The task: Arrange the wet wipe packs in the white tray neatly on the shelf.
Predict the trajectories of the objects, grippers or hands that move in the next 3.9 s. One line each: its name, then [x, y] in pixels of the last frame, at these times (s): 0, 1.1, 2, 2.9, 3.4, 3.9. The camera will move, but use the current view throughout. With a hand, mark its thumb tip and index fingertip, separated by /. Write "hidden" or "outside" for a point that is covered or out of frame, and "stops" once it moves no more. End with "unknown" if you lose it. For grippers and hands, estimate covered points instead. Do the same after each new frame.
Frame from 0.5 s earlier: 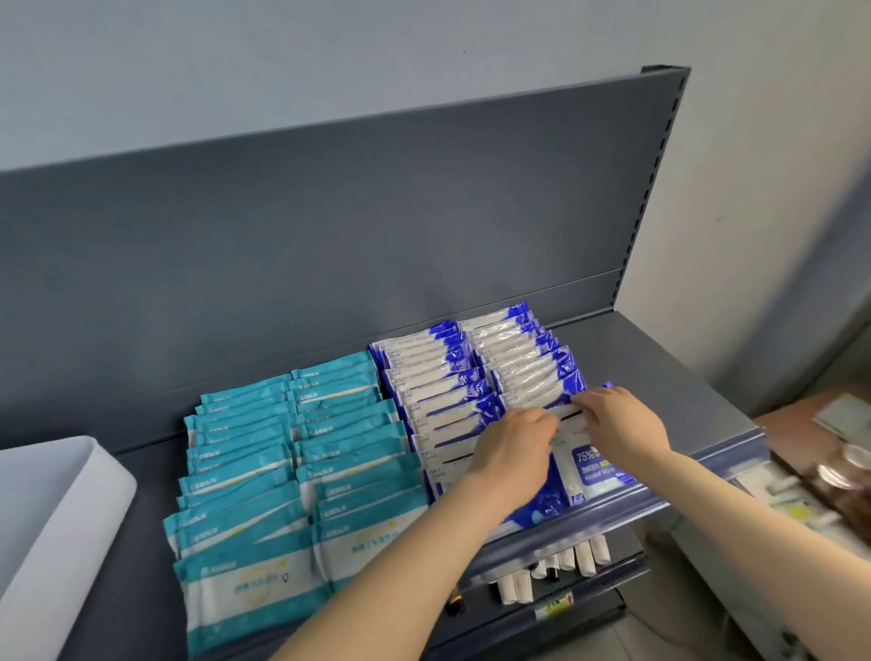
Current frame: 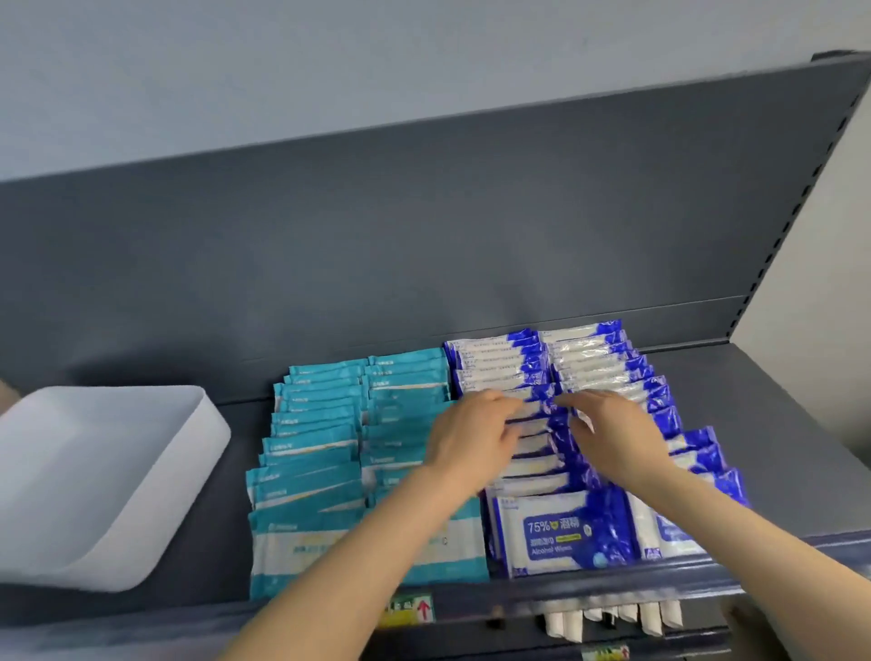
white plastic tray: [88, 484] outside outside hidden hidden hidden
left hand: [518, 418]/[526, 401] [7, 545]/outside outside unknown
right hand: [575, 411]/[555, 391] [178, 409]/[182, 378] [101, 463]/[54, 459] outside outside outside

